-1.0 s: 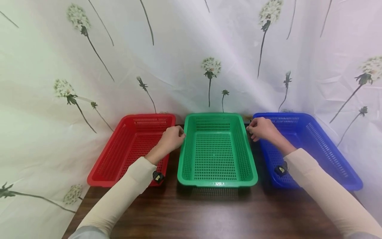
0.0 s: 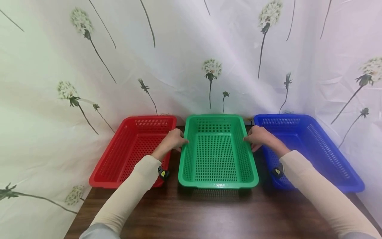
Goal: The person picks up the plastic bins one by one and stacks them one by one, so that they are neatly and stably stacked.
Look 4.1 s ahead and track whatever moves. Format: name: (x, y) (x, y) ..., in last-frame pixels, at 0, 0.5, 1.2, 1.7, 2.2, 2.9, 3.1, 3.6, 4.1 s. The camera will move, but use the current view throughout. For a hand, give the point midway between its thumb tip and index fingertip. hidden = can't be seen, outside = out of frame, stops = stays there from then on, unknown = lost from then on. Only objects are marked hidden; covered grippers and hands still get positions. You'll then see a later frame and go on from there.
green plastic basket: (217, 152) (218, 152) (218, 147) (217, 143) (213, 139) (198, 132) (192, 131) (177, 129) (158, 129)
left hand: (179, 141) (180, 143) (178, 137) (176, 131) (170, 126) (156, 121) (150, 120) (135, 120) (117, 118)
right hand: (238, 141) (237, 143) (240, 138) (240, 133) (239, 126) (226, 120) (221, 119) (206, 116) (190, 116)

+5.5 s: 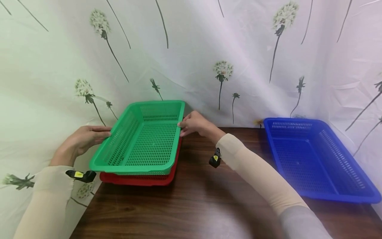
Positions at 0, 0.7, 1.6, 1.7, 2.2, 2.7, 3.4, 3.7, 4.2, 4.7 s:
green plastic basket: (145, 138) (146, 145) (149, 150) (149, 150) (151, 150) (159, 151) (176, 151) (184, 152) (197, 153) (212, 153)
left hand: (104, 130) (107, 136) (110, 143) (110, 144) (113, 145) (122, 146) (139, 145) (146, 146) (159, 146) (173, 146)
right hand: (171, 126) (169, 137) (171, 144) (170, 144) (173, 144) (182, 145) (199, 145) (207, 144) (221, 145) (235, 143)

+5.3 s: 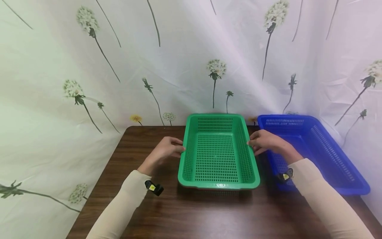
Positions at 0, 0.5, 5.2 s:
blue plastic basket: (309, 154) (309, 154) (298, 134)
left hand: (176, 146) (177, 140) (247, 118)
right hand: (240, 141) (243, 139) (329, 126)

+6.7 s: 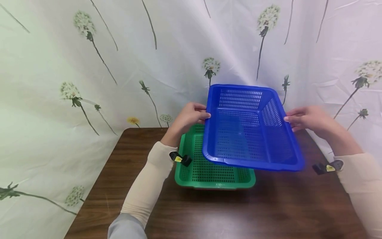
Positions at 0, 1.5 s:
blue plastic basket: (248, 128) (218, 143)
left hand: (201, 112) (175, 130)
right hand: (277, 118) (244, 132)

